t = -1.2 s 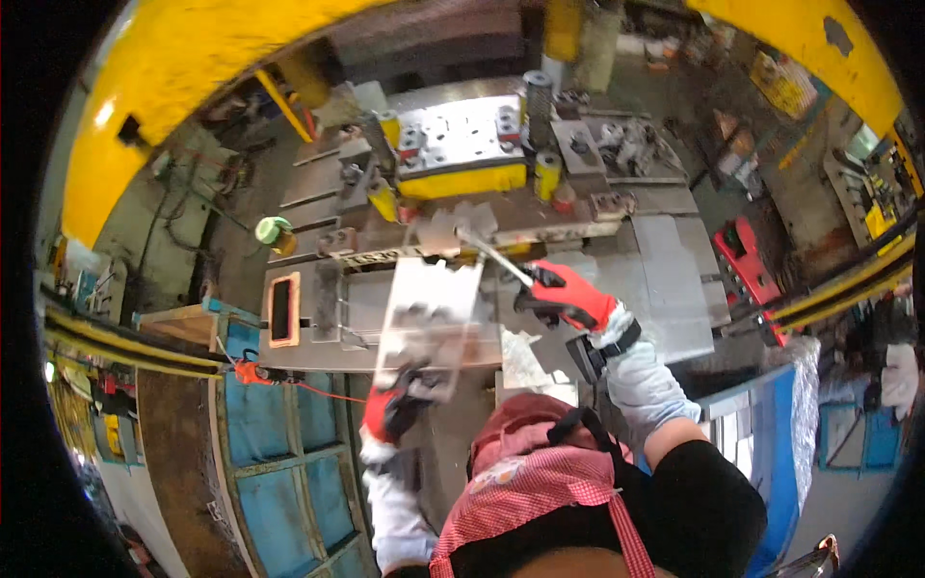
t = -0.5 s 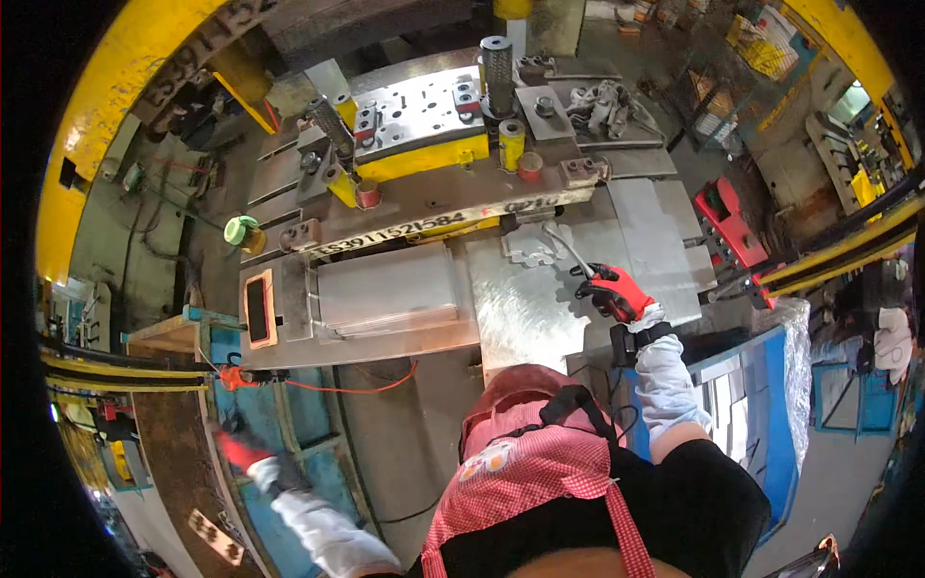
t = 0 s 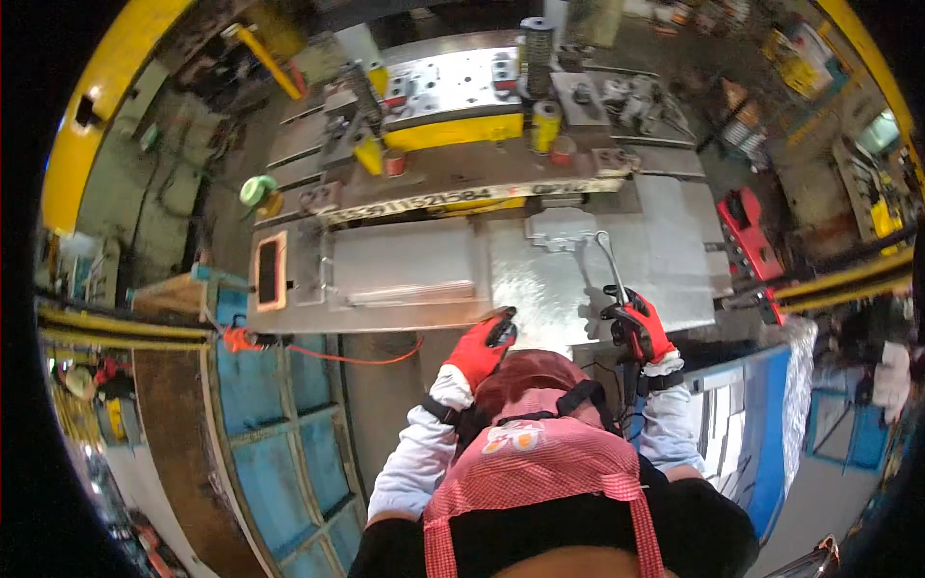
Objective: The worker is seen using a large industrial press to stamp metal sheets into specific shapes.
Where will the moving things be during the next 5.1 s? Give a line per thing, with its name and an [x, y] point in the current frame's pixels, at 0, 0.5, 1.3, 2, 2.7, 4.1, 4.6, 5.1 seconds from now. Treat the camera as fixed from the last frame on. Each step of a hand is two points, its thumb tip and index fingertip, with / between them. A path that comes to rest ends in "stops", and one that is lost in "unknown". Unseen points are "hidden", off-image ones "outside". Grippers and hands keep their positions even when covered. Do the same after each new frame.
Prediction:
metal pickup wand: [614, 270] [485, 230] [553, 231] [518, 204] [516, 204] [518, 202] [471, 97] [601, 233]
rectangular steel sheet: [405, 260] [405, 260] [475, 140] [459, 125] [459, 122] [459, 115] [456, 127] [460, 126]
stamped metal plate: hidden hidden hidden hidden hidden hidden [433, 60] [565, 224]
left hand: [509, 336]/[504, 312] [466, 326]/[470, 308] [450, 207]/[449, 184] [432, 171]/[445, 162] [431, 160]/[454, 158] [432, 167]/[447, 158] [424, 169]/[439, 167] [427, 169]/[441, 163]
right hand: [616, 309]/[609, 292] [516, 256]/[506, 247] [579, 289]/[566, 262] [545, 248]/[543, 247] [540, 255]/[535, 249] [549, 263]/[526, 255] [491, 135]/[479, 134] [614, 278]/[603, 253]

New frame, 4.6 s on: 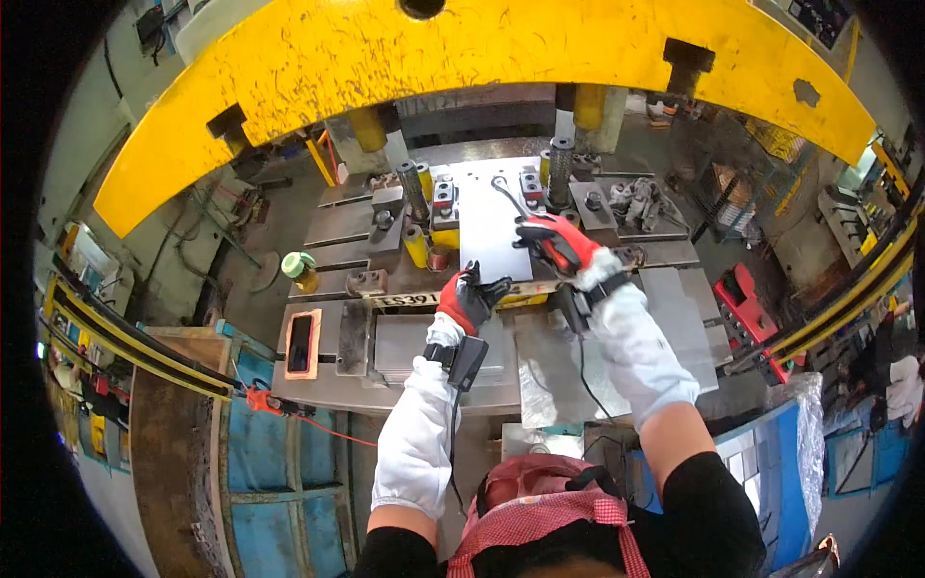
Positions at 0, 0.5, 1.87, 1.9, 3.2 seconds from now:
metal pickup wand: [516, 207] [617, 319] [655, 351] stops
rectangular steel sheet: [491, 231] [495, 230] [495, 203] [495, 203] hidden
stamped metal plate: [487, 173] [587, 312] [582, 318] stops
left hand: [468, 266]/[480, 265] [470, 266]/[481, 262] [446, 420]/[434, 392] stops
right hand: [532, 239]/[521, 238] [629, 354]/[618, 336] [645, 371]/[644, 377] [644, 372]/[646, 376] [643, 371]/[643, 365]

